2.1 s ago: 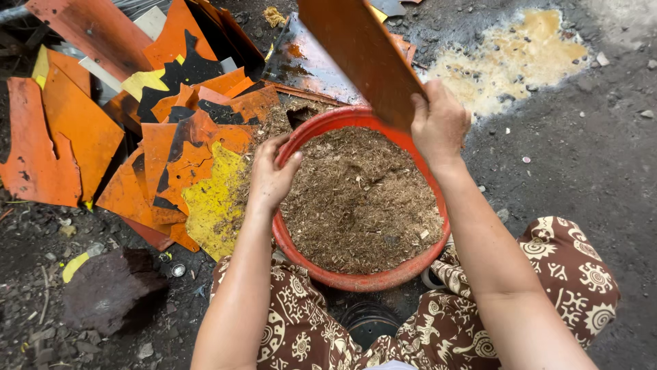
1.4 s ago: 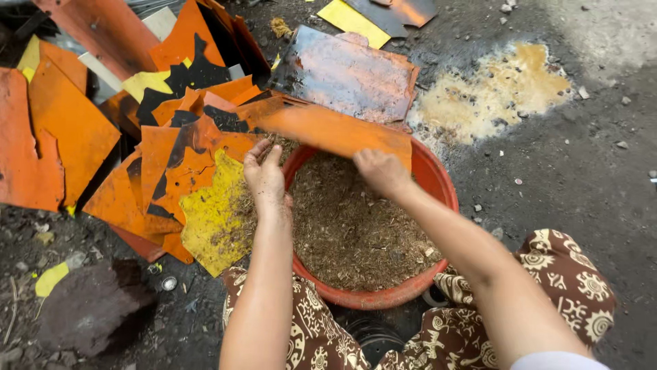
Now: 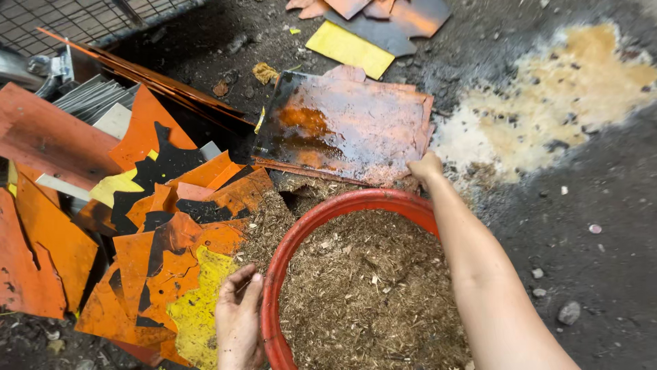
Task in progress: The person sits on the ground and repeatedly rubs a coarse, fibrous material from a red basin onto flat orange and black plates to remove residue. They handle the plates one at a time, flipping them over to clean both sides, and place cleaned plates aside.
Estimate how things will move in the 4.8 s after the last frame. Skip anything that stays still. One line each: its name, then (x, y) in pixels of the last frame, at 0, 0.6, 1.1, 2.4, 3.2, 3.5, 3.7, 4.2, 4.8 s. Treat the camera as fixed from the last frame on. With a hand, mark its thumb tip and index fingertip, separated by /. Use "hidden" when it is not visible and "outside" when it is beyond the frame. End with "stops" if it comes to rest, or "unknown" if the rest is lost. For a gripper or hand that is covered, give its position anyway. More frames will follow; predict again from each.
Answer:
orange plate with a black end: (344, 125) (344, 125) (348, 116) (318, 288) (322, 218) (313, 229) (270, 231) (308, 278) (314, 287)
handful of brown sawdust: hidden hidden hidden hidden hidden hidden (413, 308) (427, 266) (356, 259)
left hand: (255, 276)/(252, 268) (288, 270)/(286, 263) (280, 271)/(277, 265) (211, 325)/(205, 320) (263, 271)/(244, 261) (241, 277)/(239, 273) (206, 300)/(202, 288) (238, 347)/(234, 339) (269, 322)/(227, 307)
right hand: (405, 162)/(418, 157) (404, 156)/(415, 160) (412, 139)/(412, 134) (449, 240)/(461, 221) outside/(374, 324) (397, 359)/(378, 326) (418, 330)/(400, 302) (418, 258)/(424, 242) (368, 245)/(379, 218)

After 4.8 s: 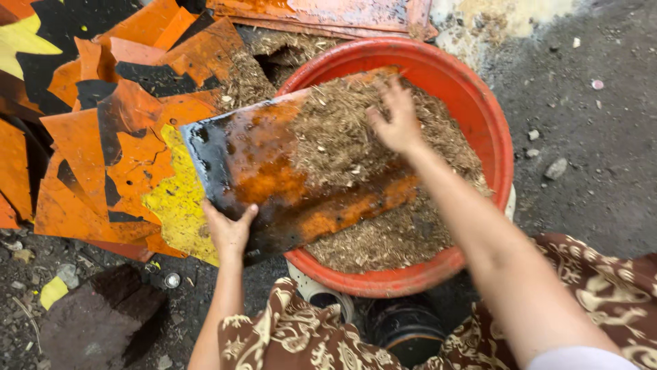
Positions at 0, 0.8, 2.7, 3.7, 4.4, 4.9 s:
orange plate with a black end: (303, 164) (319, 161) (317, 173) (316, 170) (315, 178) (318, 180)
handful of brown sawdust: (349, 128) (328, 175) (335, 181) (391, 121) (320, 144) (424, 106)
left hand: (255, 206)/(204, 195) (274, 208)/(220, 199) (277, 212)/(224, 206) (274, 213)/(224, 208) (274, 213)/(224, 205) (277, 216)/(229, 206)
right hand: (364, 109)/(377, 77) (321, 190)/(324, 158) (330, 173)/(335, 172) (375, 121)/(382, 112) (301, 144)/(306, 134) (406, 98)/(415, 94)

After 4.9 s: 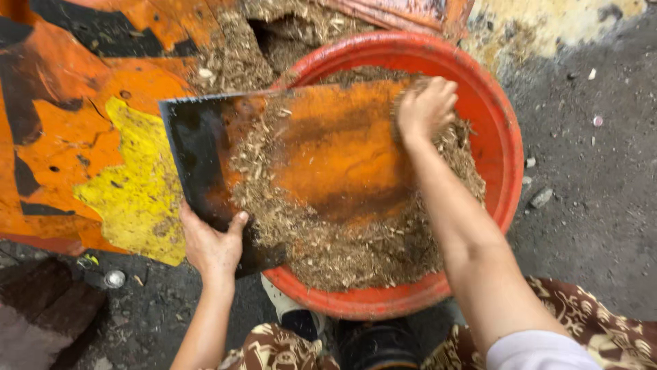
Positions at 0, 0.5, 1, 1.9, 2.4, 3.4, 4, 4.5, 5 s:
orange plate with a black end: (296, 173) (292, 165) (290, 166) (298, 155) (286, 145) (291, 169) (290, 166) (283, 159) (282, 159)
handful of brown sawdust: (423, 103) (400, 118) (379, 102) (367, 203) (348, 204) (349, 117) (316, 99) (295, 111) (316, 119)
left hand: (242, 211)/(179, 195) (244, 210)/(175, 196) (244, 206)/(173, 193) (235, 205)/(165, 193) (234, 201)/(165, 192) (241, 216)/(167, 199) (320, 237)/(310, 163) (313, 231)/(308, 165) (316, 233)/(307, 161)
right hand: (406, 89)/(416, 86) (395, 114)/(396, 109) (368, 90)/(376, 87) (350, 199)/(357, 201) (334, 214)/(338, 211) (323, 107)/(335, 98) (303, 91)/(303, 79) (273, 103)/(272, 91) (295, 110)/(299, 102)

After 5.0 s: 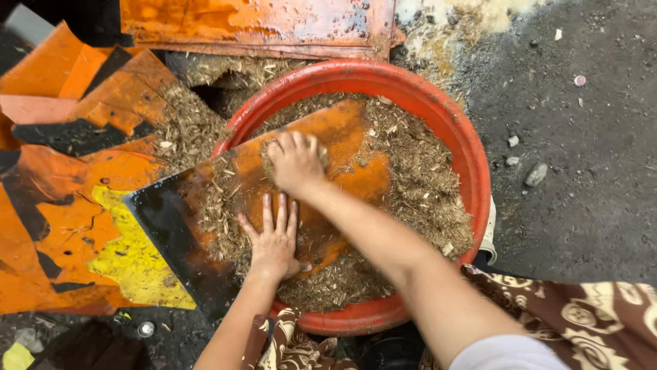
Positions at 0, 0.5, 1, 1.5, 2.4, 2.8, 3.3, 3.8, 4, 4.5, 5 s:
orange plate with a black end: (267, 203) (258, 200) (264, 200) (263, 192) (259, 198) (264, 198) (260, 199) (265, 196) (263, 196) (287, 201) (269, 202)
handful of brown sawdust: (295, 157) (382, 153) (374, 117) (292, 139) (362, 230) (372, 217) (355, 209) (305, 149) (372, 124) (401, 143) (299, 161)
left hand: (311, 268)/(292, 200) (309, 266)/(293, 197) (311, 269)/(292, 202) (310, 268)/(289, 200) (309, 267)/(295, 197) (313, 268)/(297, 198) (312, 265)/(296, 196) (315, 270)/(297, 203) (316, 269)/(297, 201) (318, 266)/(304, 194) (260, 248)/(257, 233)
right hand: (271, 154)/(275, 145) (364, 147)/(374, 133) (365, 120)/(374, 114) (281, 130)/(281, 123) (351, 205)/(359, 202) (362, 197)/(361, 180) (350, 193)/(348, 181) (295, 162)/(291, 155) (360, 119)/(371, 114) (382, 132)/(392, 135) (289, 153)/(296, 145)

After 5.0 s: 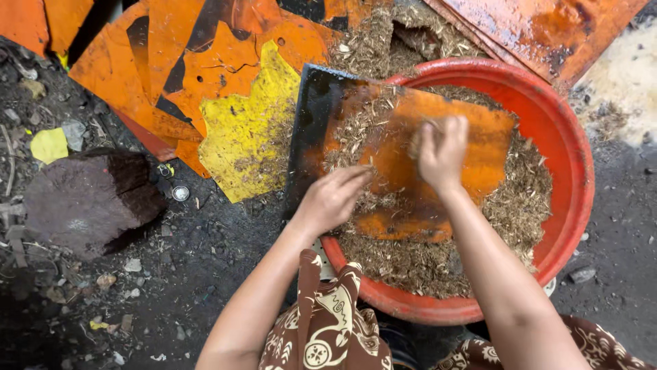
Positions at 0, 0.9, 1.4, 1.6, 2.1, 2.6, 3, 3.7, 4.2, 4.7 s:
orange plate with a black end: (398, 159) (386, 165) (375, 143) (361, 127) (338, 130) (363, 123) (559, 111) outside (453, 146) (324, 153)
handful of brown sawdust: (431, 142) (445, 220) (448, 215) hidden hidden hidden hidden hidden hidden hidden
left hand: (360, 194)/(369, 179) (328, 180)/(292, 136) (287, 135)/(289, 143) (270, 96)/(273, 111) (241, 112)/(241, 121) (258, 92)/(253, 116) (554, 21)/(496, 25) (439, 173)/(421, 128) (318, 148)/(278, 135) (227, 157)/(191, 145)
right hand: (430, 130)/(437, 128) (438, 193)/(452, 196) (432, 210)/(441, 206) (459, 194)/(462, 197) (446, 166)/(447, 166) (452, 174)/(456, 166) (593, 138)/outside outside (483, 213)/(465, 195) (437, 224)/(431, 222)

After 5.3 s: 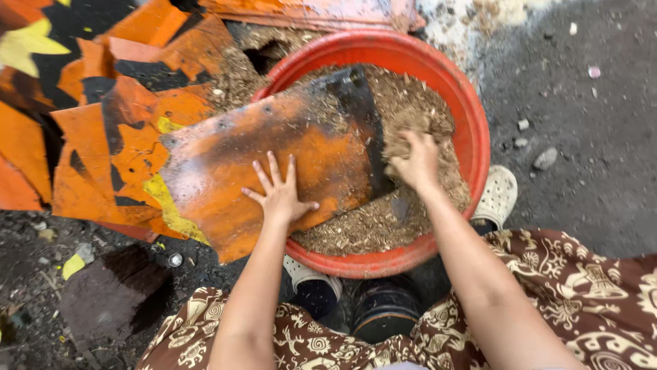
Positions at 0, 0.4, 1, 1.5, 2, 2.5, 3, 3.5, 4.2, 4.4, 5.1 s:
handful of brown sawdust: (411, 139) (365, 139) (351, 86) (370, 90) (393, 154) (403, 117) (405, 133) (343, 139) (373, 97) (341, 155) (392, 108)
left hand: (318, 208)/(285, 156) (325, 213)/(297, 155) (324, 214)/(295, 158) (322, 213)/(294, 157) (331, 215)/(304, 158) (329, 217)/(307, 160) (330, 217)/(306, 163) (331, 217)/(309, 163) (330, 221)/(312, 170) (330, 218)/(313, 168) (332, 212)/(312, 162)
right hand: (395, 159)/(401, 136) (349, 137)/(349, 122) (331, 82)/(333, 77) (354, 88)/(359, 81) (380, 153)/(393, 155) (398, 140)/(402, 112) (411, 156)/(404, 126) (330, 158)/(331, 141) (364, 105)/(360, 91) (332, 147)/(327, 143) (386, 109)/(387, 102)

